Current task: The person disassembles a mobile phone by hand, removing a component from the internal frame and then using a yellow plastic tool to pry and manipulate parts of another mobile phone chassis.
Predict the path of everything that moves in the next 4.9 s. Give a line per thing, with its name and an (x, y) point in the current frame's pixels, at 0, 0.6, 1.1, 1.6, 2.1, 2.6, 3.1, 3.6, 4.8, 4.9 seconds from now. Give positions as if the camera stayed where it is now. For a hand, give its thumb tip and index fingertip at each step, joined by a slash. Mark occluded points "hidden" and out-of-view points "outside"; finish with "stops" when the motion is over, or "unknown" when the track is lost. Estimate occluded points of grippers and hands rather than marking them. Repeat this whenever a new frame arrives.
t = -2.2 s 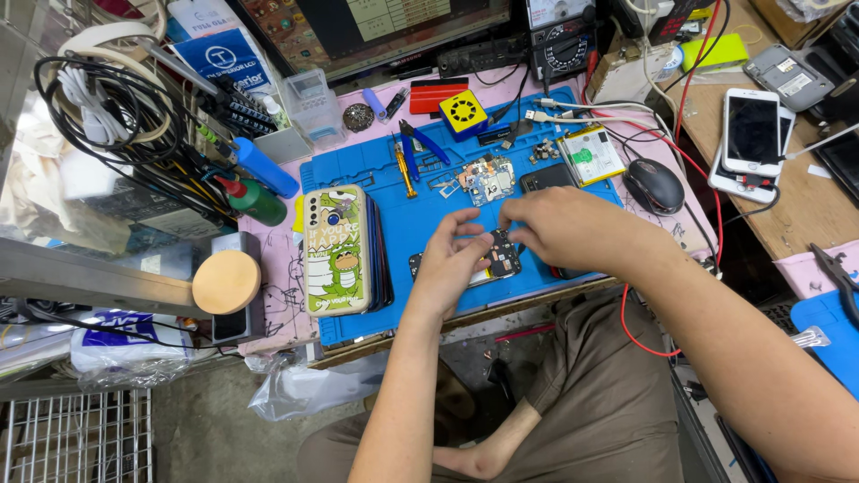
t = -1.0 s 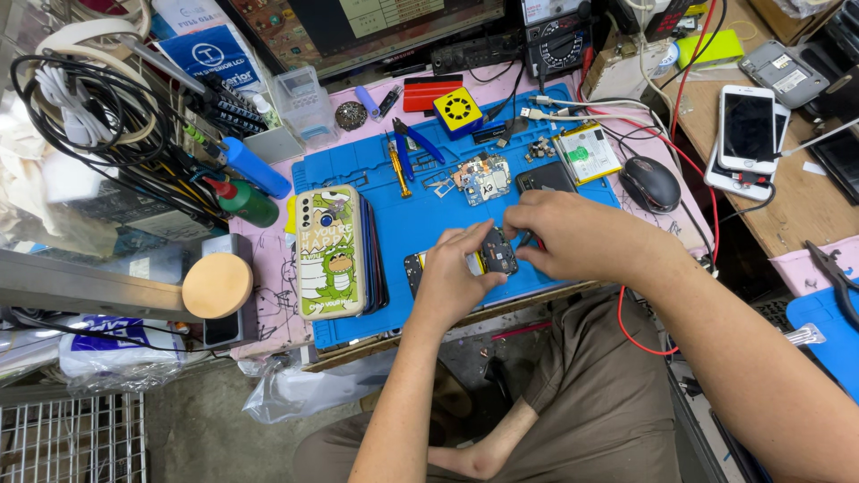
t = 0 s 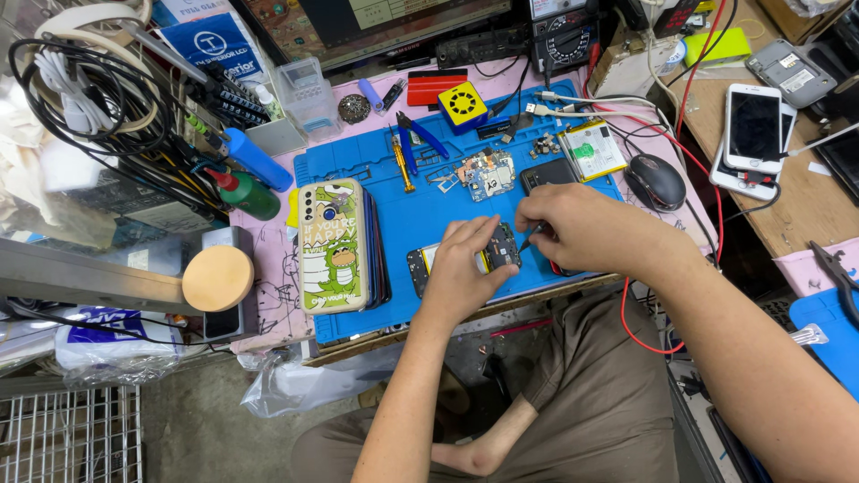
small black motherboard cover plate: (502, 248) (502, 248) (502, 247) (501, 247) (501, 248) (499, 238) (511, 212) stops
silver screwdriver with red cap: (532, 239) (537, 242) (538, 242) (538, 242) (544, 232) (550, 223) (598, 238) (595, 276) (612, 286) (615, 285)
left hand: (515, 275)/(499, 216) (515, 277)/(497, 217) (514, 276)/(496, 218) (515, 277)/(495, 217) (515, 275)/(495, 217) (515, 266)/(491, 211) (521, 237)/(517, 206) (480, 283)/(481, 240) (529, 267)/(524, 264) (526, 269)/(521, 267)
right hand: (539, 242)/(525, 232) (544, 249)/(528, 241) (543, 250)/(528, 243) (543, 250)/(529, 243) (525, 253)/(521, 240) (538, 239)/(532, 222) (582, 235)/(597, 233) (583, 273)/(594, 269) (607, 286)/(617, 280) (610, 286)/(619, 281)

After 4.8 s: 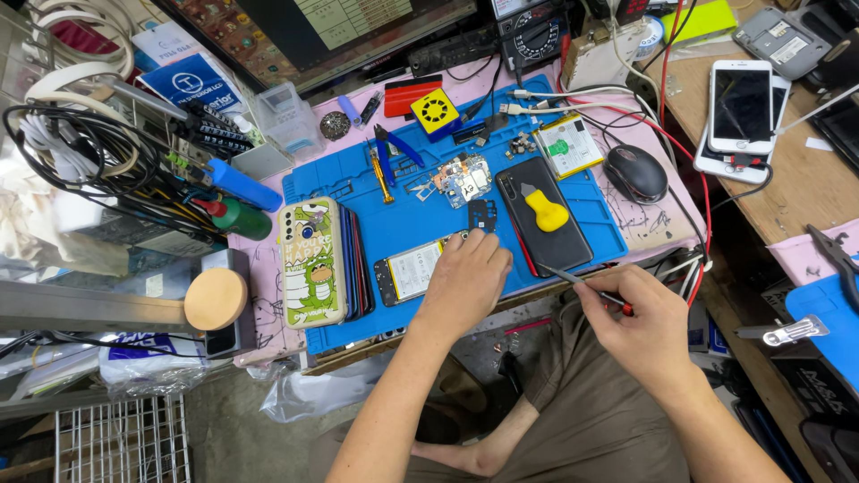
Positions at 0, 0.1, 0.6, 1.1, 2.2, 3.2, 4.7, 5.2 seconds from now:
opened phone chassis with white battery: (428, 267) (429, 266) (430, 267) (429, 267) (429, 267) (438, 261) (490, 314) (502, 319)
silver screwdriver with red cap: (587, 286) (589, 285) (595, 284) (602, 282) (589, 292) (533, 264) (590, 237) (590, 237)
left hand: (507, 270)/(502, 267) (505, 272)/(499, 271) (516, 274)/(513, 268) (504, 247)/(496, 244) (406, 241)/(405, 239) (449, 258)/(440, 233) (483, 304)/(456, 281) (494, 309)/(465, 288)
right hand: (581, 286)/(591, 280) (584, 286)/(592, 281) (590, 285)/(598, 280) (597, 284)/(607, 277) (583, 291)/(591, 284) (542, 292)/(530, 270) (518, 296)/(517, 278) (527, 295)/(528, 283)

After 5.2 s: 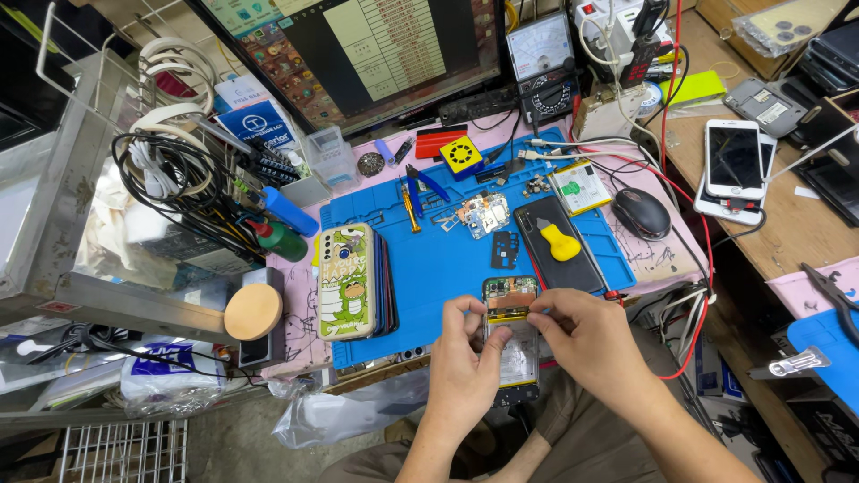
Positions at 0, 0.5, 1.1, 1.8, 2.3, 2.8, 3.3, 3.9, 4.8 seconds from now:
opened phone chassis with white battery: (511, 339) (518, 339) (511, 338) (506, 334) (506, 330) (504, 338) (506, 343) (501, 357) (536, 377)
left hand: (504, 330)/(477, 310) (510, 329)/(486, 309) (506, 324)/(482, 304) (498, 320)/(483, 301) (495, 320)/(481, 304) (493, 326)/(477, 313) (493, 324)/(486, 316) (481, 307)/(478, 298) (471, 258)/(475, 251)
right hand: (534, 318)/(535, 307) (536, 316)/(544, 311) (521, 314)/(527, 303) (520, 328)/(520, 293) (520, 334)/(518, 304) (517, 341)/(511, 307) (520, 343)/(511, 311) (513, 355)/(504, 326) (548, 374)/(540, 348)

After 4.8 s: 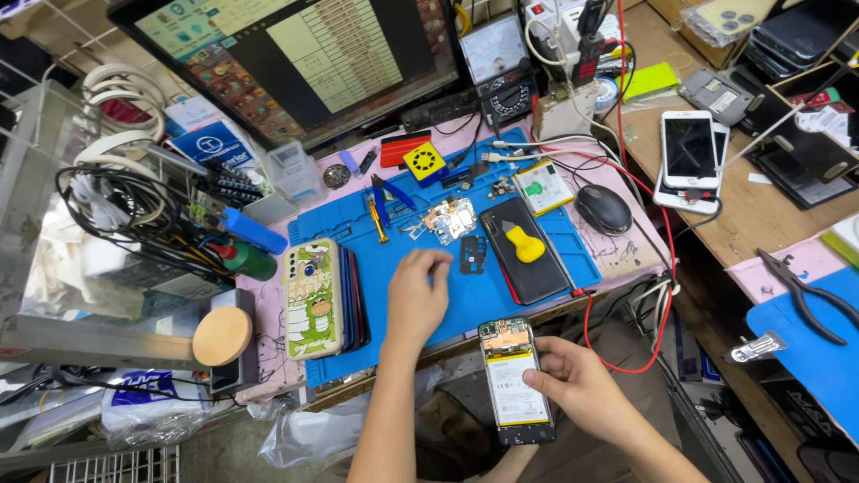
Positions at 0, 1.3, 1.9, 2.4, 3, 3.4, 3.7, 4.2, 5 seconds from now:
opened phone chassis with white battery: (515, 381) (503, 389) (509, 383) (500, 369) (493, 356) (478, 352) (477, 356) (483, 371) (490, 395)
left hand: (444, 266)/(447, 259) (481, 356)/(476, 340) (488, 360)/(474, 342) (477, 356)/(457, 308) (490, 368)/(458, 309) (495, 391)/(449, 319) (494, 395)/(445, 321) (486, 391)/(445, 322) (499, 413)/(492, 351)
right hand: (527, 377)/(518, 351) (511, 379)/(499, 349) (514, 372)/(503, 345) (516, 361)/(506, 335) (511, 357)/(511, 332) (508, 352)/(501, 327) (516, 343)/(516, 311) (529, 339)/(528, 302) (528, 351)/(523, 319)

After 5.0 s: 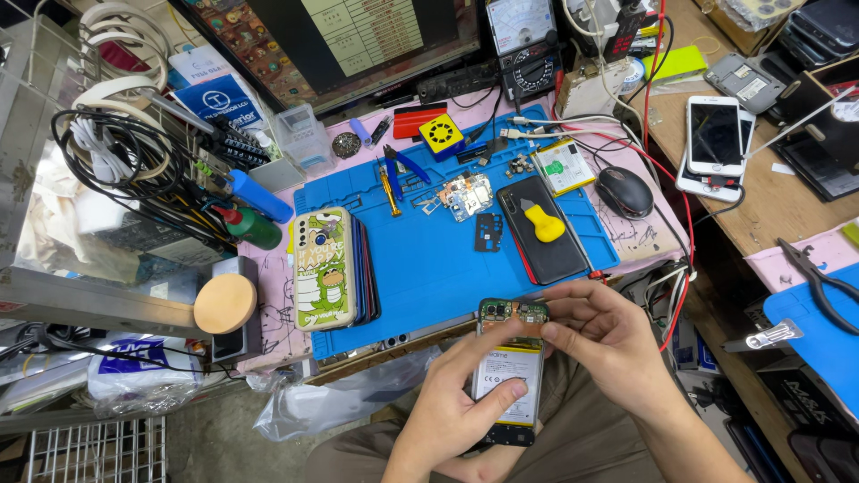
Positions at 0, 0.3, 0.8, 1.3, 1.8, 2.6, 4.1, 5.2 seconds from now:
opened phone chassis with white battery: (509, 370) (508, 375) (503, 380) (483, 382) (490, 384) (505, 387) (489, 378) (447, 287)
left hand: (520, 389)/(515, 326) (517, 396)/(513, 346) (522, 409)/(519, 357) (501, 406)/(497, 358) (508, 409)/(504, 364) (526, 414)/(522, 366) (509, 398)/(502, 355) (464, 300)/(457, 269)
right hand: (548, 328)/(544, 296) (541, 326)/(537, 293) (538, 327)/(530, 303) (595, 285)/(592, 252) (599, 282)/(598, 263) (530, 347)/(527, 325) (546, 315)/(539, 303) (610, 241)/(613, 226)

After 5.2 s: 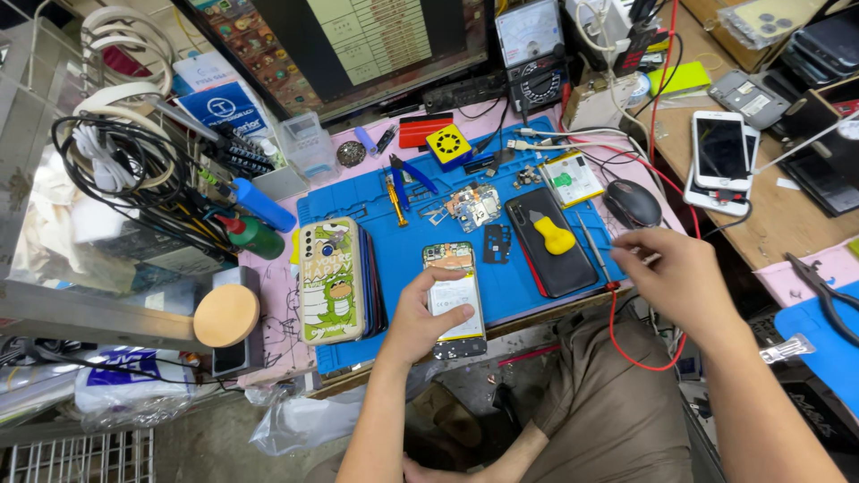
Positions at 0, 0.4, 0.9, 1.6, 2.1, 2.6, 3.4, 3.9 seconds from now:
opened phone chassis with white battery: (454, 299) (452, 301) (452, 305) (466, 328) (478, 348) (481, 351) (476, 367) (480, 369)
yellow-handled pry tool: (553, 233) (543, 227) (539, 229) (544, 293) (564, 327) (567, 335) (589, 339) (574, 343)
left hand: (470, 313)/(463, 281) (469, 315)/(463, 283) (468, 320)/(465, 290) (482, 350)/(477, 314) (498, 372)/(488, 333) (505, 376)/(492, 317) (500, 393)/(495, 349) (504, 394)/(499, 349)
right hand: (617, 255)/(620, 240) (540, 251)/(549, 218) (542, 249)/(545, 218) (537, 297)/(537, 296) (551, 331)/(552, 325) (549, 340)/(557, 321) (575, 346)/(573, 321) (560, 349)/(562, 335)

